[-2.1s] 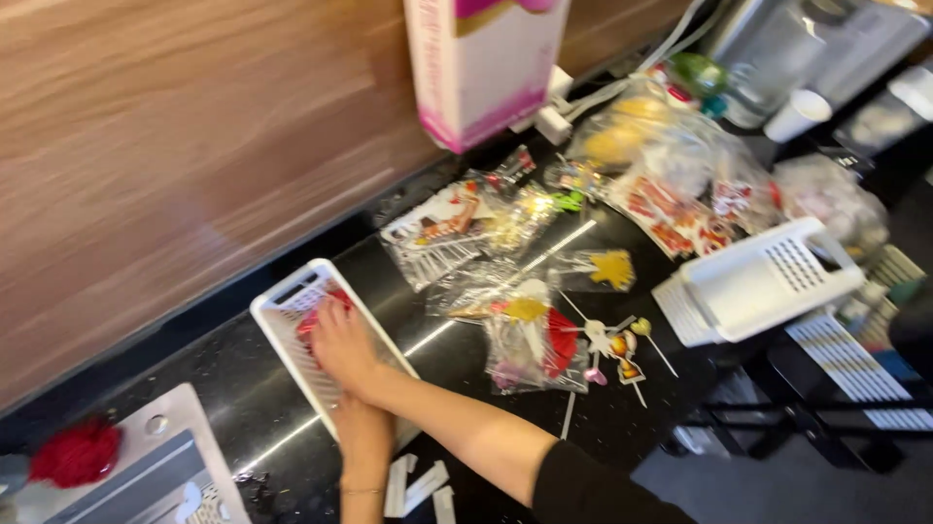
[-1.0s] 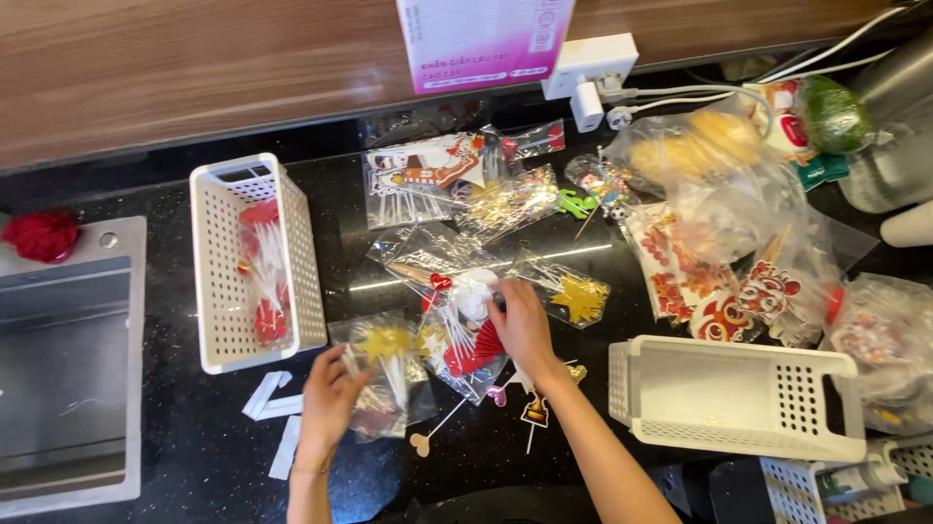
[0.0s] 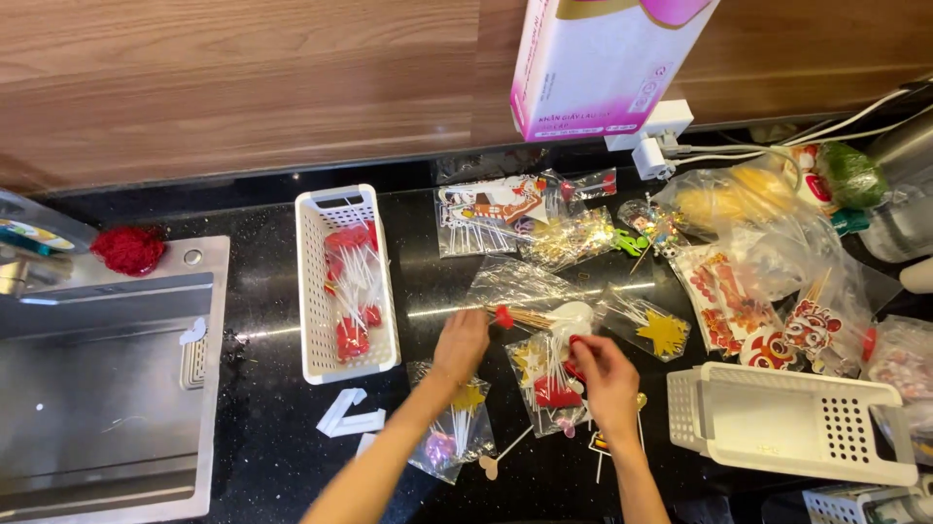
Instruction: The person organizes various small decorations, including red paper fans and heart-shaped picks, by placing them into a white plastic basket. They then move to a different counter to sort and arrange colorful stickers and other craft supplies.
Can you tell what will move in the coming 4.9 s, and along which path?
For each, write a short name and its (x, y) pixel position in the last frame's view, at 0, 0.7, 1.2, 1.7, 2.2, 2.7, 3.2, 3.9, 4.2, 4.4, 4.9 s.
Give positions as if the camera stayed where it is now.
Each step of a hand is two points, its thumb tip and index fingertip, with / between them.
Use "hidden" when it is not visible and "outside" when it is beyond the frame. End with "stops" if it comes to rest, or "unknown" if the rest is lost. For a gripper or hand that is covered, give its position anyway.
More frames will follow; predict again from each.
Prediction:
bag of gold star and pink picks: (453, 425) (453, 425) (453, 425) (453, 425) (453, 425) (453, 425) (453, 425) (453, 425) (449, 409) (456, 406) (309, 289)
bag of white toppers on wooden sticks: (532, 303) (530, 301) (609, 260) (650, 349) (657, 347) (649, 376) (407, 299) (354, 318) stops
clear bag of gold star picks: (566, 237) (566, 237) (566, 237) (567, 241) (571, 231) (572, 277) (423, 264) hidden hidden hidden hidden
small red heart pick: (503, 316) (358, 304) (363, 302) (363, 302) (363, 302) (363, 302) hidden hidden hidden hidden hidden
left hand: (477, 327)/(483, 324) (346, 318)/(330, 307) (505, 316)/(501, 307) (549, 267)/(545, 270) (531, 269)/(563, 285) (573, 300)/(558, 294) (336, 405)/(327, 389) (346, 374)/(353, 368) (439, 431)/(419, 416) (454, 419)/(443, 415) (321, 297)/(298, 299)
right hand: (578, 348)/(573, 340) (544, 314)/(570, 265) (598, 282)/(611, 281) (686, 358)/(669, 353) (663, 343)/(665, 316) (658, 376)/(647, 367) (417, 300)/(445, 258) (442, 316)/(437, 310) (461, 413)/(489, 394) (455, 400)/(475, 399) (394, 358)/(418, 311)

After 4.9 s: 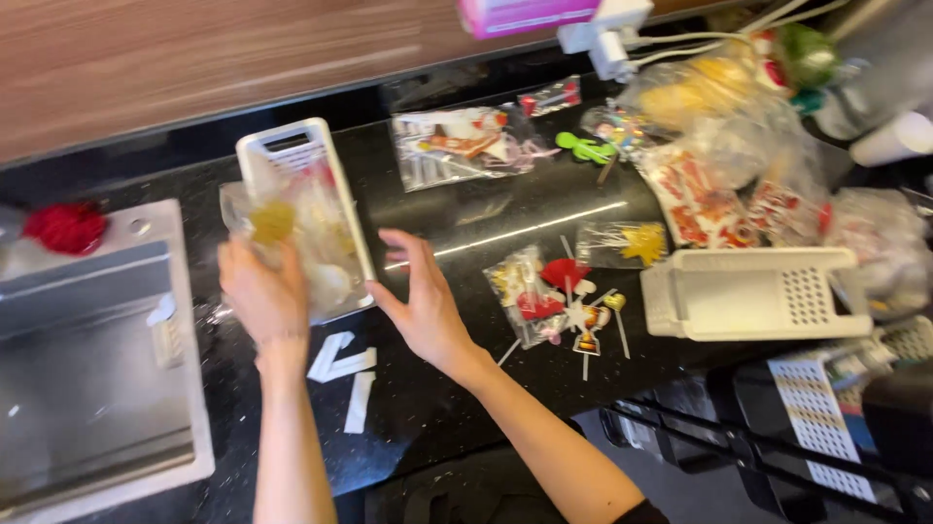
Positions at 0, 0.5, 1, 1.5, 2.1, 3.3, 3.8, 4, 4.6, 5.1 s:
white perforated plastic basket: (306, 221) (306, 221) (306, 221) (306, 221) (306, 221) (306, 221) (306, 221) (306, 221) (306, 221) (343, 214)
bag of gold star and pink picks: (267, 233) (305, 217) (319, 236) hidden hidden hidden hidden hidden hidden hidden
bag of red heart picks: (535, 298) (530, 293) (497, 246) (314, 242) (314, 265) hidden hidden hidden hidden hidden
bag of gold and white star picks: (510, 279) (510, 279) (510, 279) (510, 279) (488, 311) (425, 301) stops
peach heart pick: (480, 384) (480, 384) (480, 384) (480, 384) (480, 384) (310, 180) hidden hidden hidden hidden
left hand: (281, 240)/(257, 245) (320, 224)/(291, 230) (292, 246)/(279, 221) (317, 244)/(291, 227) (484, 315)/(456, 328) (357, 333)/(362, 334) (311, 176)/(304, 180) (314, 158)/(316, 164) (335, 153)/(318, 138) (346, 143)/(349, 139)
right hand: (368, 286)/(384, 235) (517, 318)/(536, 280) (474, 267)/(495, 255) (328, 283)/(328, 281) (502, 298)/(523, 303) (324, 211)/(335, 209) (293, 188)/(293, 197) (353, 244)/(347, 240) (616, 322)/(625, 315) (615, 332)/(627, 325)

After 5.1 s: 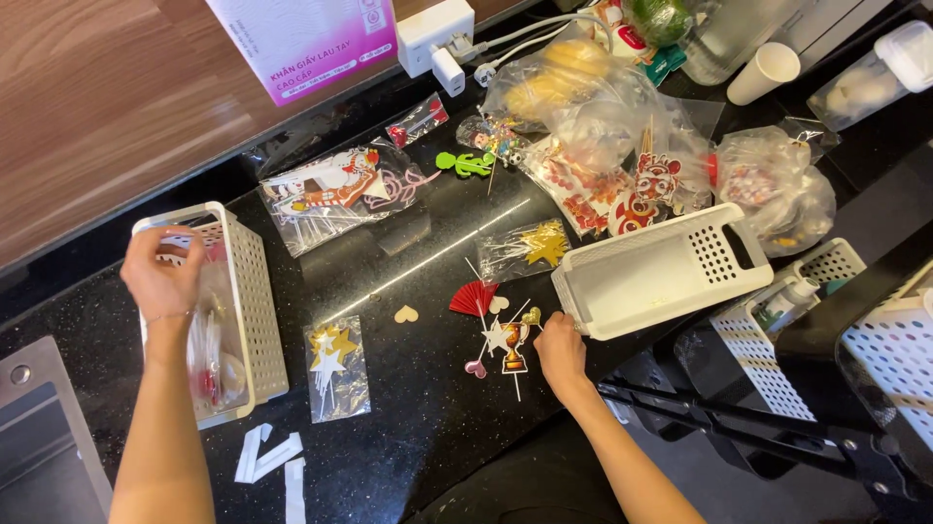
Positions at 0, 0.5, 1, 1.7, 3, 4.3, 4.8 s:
bag of gold and white star picks: (335, 365) (335, 365) (335, 365) (335, 365) (335, 365) (303, 298) (172, 318)
clear bag of gold star picks: (526, 249) (526, 249) (526, 249) (526, 249) (202, 296) (164, 310) hidden
gold heart pick: (532, 316) (523, 331) (507, 335) hidden hidden hidden hidden
left hand: (190, 241)/(192, 236) (495, 325)/(472, 336) (460, 300)/(459, 293) (495, 310)/(496, 305) (221, 365)/(227, 354) (248, 354)/(217, 342) (284, 351)/(256, 365)
right hand: (546, 338)/(555, 328) (529, 337)/(525, 309) (515, 352)/(515, 332) (534, 303)/(521, 297) (181, 313)/(202, 304) (304, 312)/(310, 299) (139, 367)/(159, 340)

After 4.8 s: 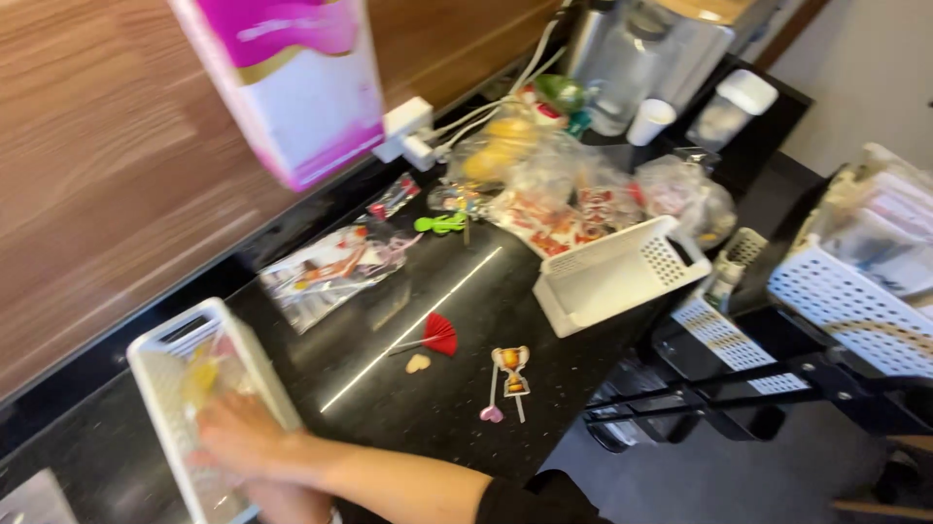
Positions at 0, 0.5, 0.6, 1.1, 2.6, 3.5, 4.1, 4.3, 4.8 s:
white perforated plastic basket: (620, 275) (622, 278) (622, 280) (615, 302) (601, 277) stops
bag of dark red picks: hidden hidden hidden hidden (521, 270) (254, 418) hidden hidden hidden
bag of Santa sleigh toppers: (335, 269) (335, 269) (335, 269) (335, 269) (335, 269) (335, 269) (335, 269) (335, 269) (373, 286)
left hand: (312, 427)/(283, 451) (409, 334)/(385, 312) (459, 310)/(453, 300) (570, 315)/(545, 273) (520, 275)/(500, 257) (316, 425)/(296, 433) (331, 379)/(315, 361) (392, 312)/(371, 282) (390, 330)/(394, 289)
right hand: (197, 449)/(205, 425) (642, 282)/(647, 270) (656, 263)/(653, 258) (610, 202)/(629, 169) (539, 249)/(526, 236) (229, 418)/(238, 388) (409, 331)/(401, 330) (470, 305)/(461, 305) (416, 198)/(397, 187)

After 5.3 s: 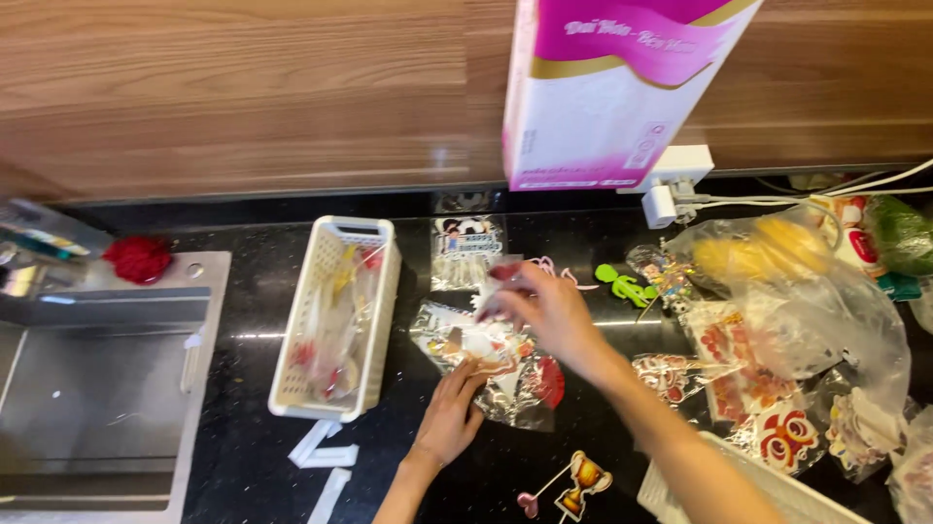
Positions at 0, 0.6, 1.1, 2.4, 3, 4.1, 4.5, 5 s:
red paper fan pick: (547, 381) (547, 381) hidden (538, 381) (608, 332) (600, 332) stops
pink heart pick: (528, 504) (528, 504) (528, 504) (528, 504) (528, 504) (348, 349) (313, 365) (313, 365)
small packet of red decorations: (499, 288) (331, 305) hidden hidden hidden hidden hidden hidden
bag of Santa sleigh toppers: (484, 361) (475, 365) (475, 365) (574, 279) (648, 331) stops
white cutout topper: hidden (472, 309) (494, 300) (579, 351) stops
folded white paper strip: (319, 448) (319, 448) (319, 448) (319, 448) (319, 448) (319, 448) (297, 460) (330, 443)
straight white paper strip: (329, 496) (329, 496) (329, 496) (329, 496) (329, 496) (329, 496) (329, 496) outside
left hand: (471, 412)/(488, 374) (295, 386)/(282, 357) (291, 392)/(277, 368) (534, 284)/(530, 276) (499, 406)/(491, 391) (344, 379)/(344, 380) (298, 469)/(288, 449) (317, 452)/(324, 444)
right hand: (492, 301)/(489, 281) (335, 314)/(331, 291) (531, 312)/(519, 293) (519, 398)/(519, 396) (598, 408)/(599, 382) (369, 313)/(373, 306) (357, 351)/(357, 349) outside

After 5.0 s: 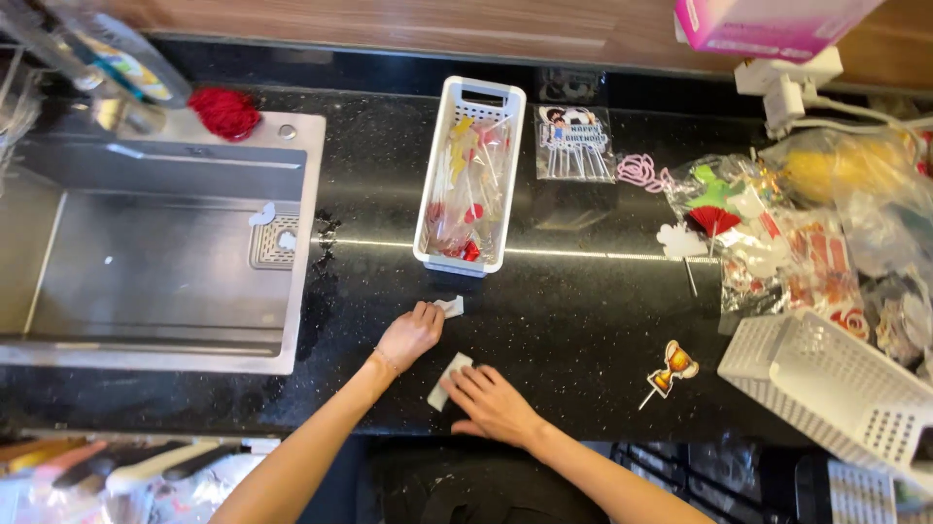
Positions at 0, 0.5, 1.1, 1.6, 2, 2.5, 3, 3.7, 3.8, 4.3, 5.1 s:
folded white paper strip: (449, 307) (413, 332) outside outside outside outside outside hidden hidden hidden hidden
straight white paper strip: (449, 381) (555, 401) (425, 403) outside outside outside outside hidden hidden hidden hidden
left hand: (429, 318)/(435, 312) (444, 316)/(443, 313) (433, 518)/(427, 506) outside outside outside outside outside outside outside outside
right hand: (450, 431)/(446, 382) (561, 398)/(558, 397) (453, 429)/(436, 439) outside outside unknown

